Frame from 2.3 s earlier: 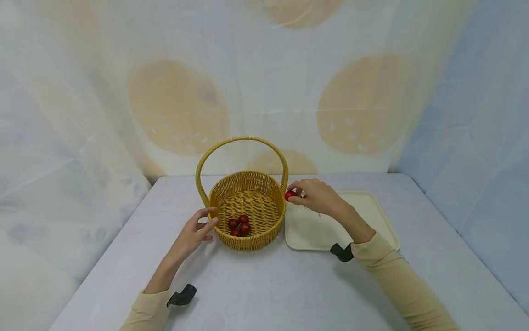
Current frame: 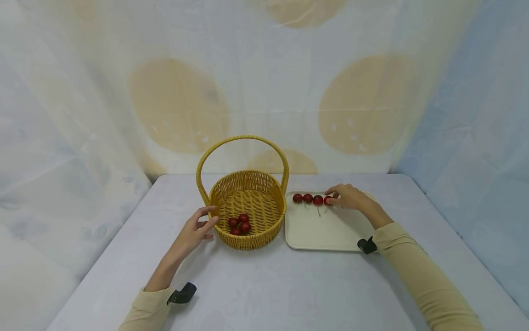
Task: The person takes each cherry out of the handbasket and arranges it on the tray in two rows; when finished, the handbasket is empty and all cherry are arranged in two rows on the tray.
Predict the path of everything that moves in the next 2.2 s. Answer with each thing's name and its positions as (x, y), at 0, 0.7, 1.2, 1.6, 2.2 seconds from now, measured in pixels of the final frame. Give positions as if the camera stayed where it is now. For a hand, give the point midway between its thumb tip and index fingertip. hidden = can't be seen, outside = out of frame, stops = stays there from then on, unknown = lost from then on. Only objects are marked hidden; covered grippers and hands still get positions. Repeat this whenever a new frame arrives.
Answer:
right hand: (327, 198) (321, 193) (302, 193) (290, 196) (264, 206)

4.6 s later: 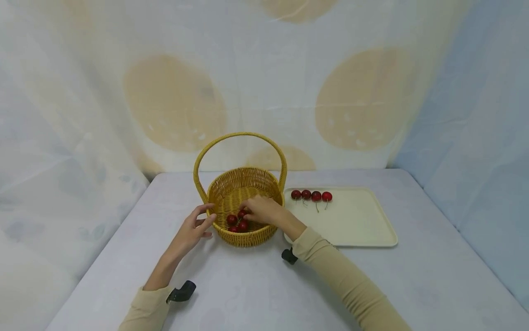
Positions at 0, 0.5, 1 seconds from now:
dark red cherry: (242, 213) (242, 212) (248, 203)

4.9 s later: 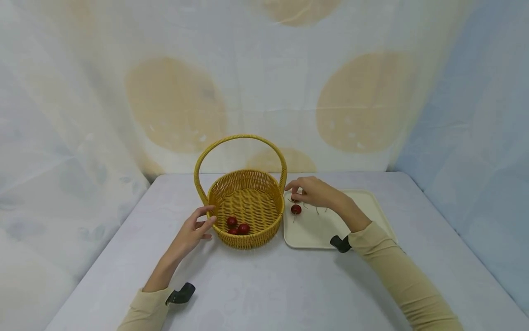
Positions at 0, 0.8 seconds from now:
right hand: (289, 195) (261, 203)

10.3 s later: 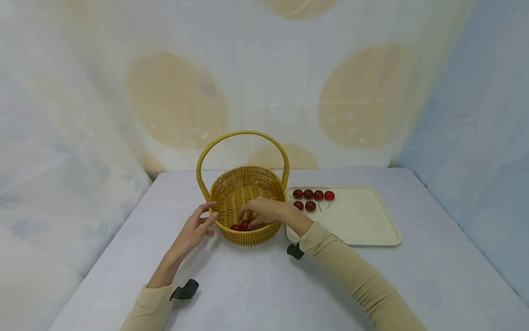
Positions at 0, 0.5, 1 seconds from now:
dark red cherry: (246, 224) (246, 223) (248, 209)
right hand: (244, 224) (244, 225) (248, 211)

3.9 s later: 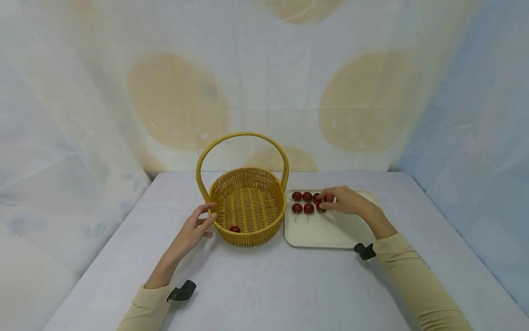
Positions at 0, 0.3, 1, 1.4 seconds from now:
right hand: (320, 203) (319, 199) (291, 200) (272, 201)

